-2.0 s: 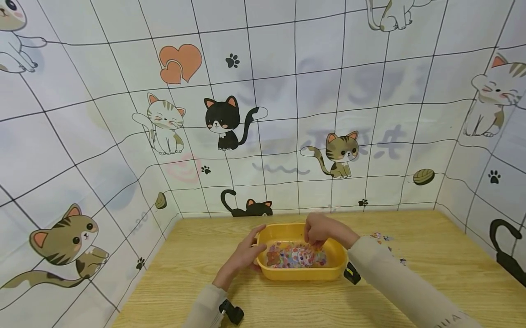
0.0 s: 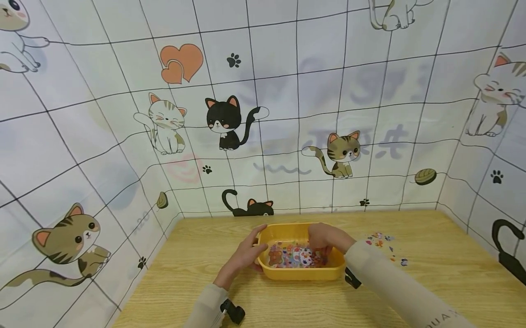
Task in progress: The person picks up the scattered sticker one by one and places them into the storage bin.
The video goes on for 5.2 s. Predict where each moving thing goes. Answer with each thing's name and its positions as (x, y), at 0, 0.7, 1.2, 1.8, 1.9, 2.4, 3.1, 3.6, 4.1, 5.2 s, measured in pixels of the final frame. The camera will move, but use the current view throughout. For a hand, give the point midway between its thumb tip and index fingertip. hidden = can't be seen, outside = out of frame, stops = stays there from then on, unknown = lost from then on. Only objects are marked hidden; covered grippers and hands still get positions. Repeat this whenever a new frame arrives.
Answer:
right hand: (319, 247) (318, 239) (344, 235) (374, 234) (376, 235) (395, 240) (394, 248) (394, 251) (396, 251) (398, 254)

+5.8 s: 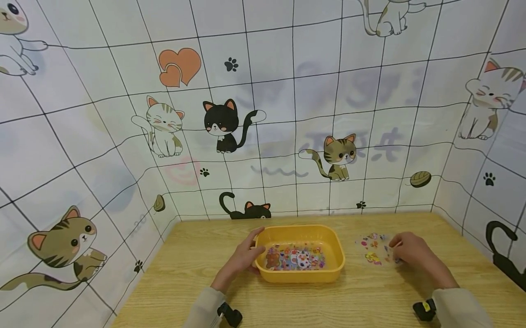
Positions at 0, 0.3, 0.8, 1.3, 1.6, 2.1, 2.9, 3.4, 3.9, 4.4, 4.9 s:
clear sticker sheet with yellow and multicolored designs: (378, 249) (378, 247) (378, 240) (378, 231) (376, 228) (376, 220) (366, 217) (357, 218) (341, 219) (322, 226) (308, 231)
right hand: (397, 250) (396, 248) (395, 238) (395, 230) (394, 227) (393, 222) (382, 220) (373, 222) (357, 223) (338, 228) (320, 234)

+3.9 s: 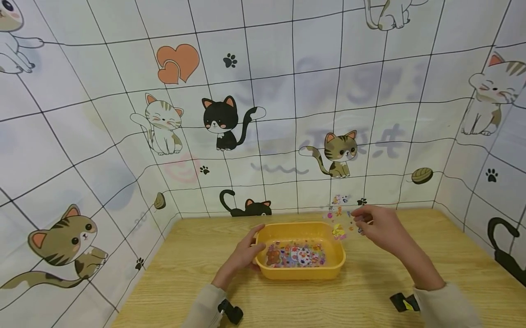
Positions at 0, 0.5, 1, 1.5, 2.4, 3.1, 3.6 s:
clear sticker sheet with yellow and multicolored designs: (342, 217) (323, 223) (308, 229) (296, 237) (297, 249) (296, 253) (295, 253)
right hand: (357, 221) (338, 226) (320, 232) (307, 237) (315, 247) (319, 254) (319, 252)

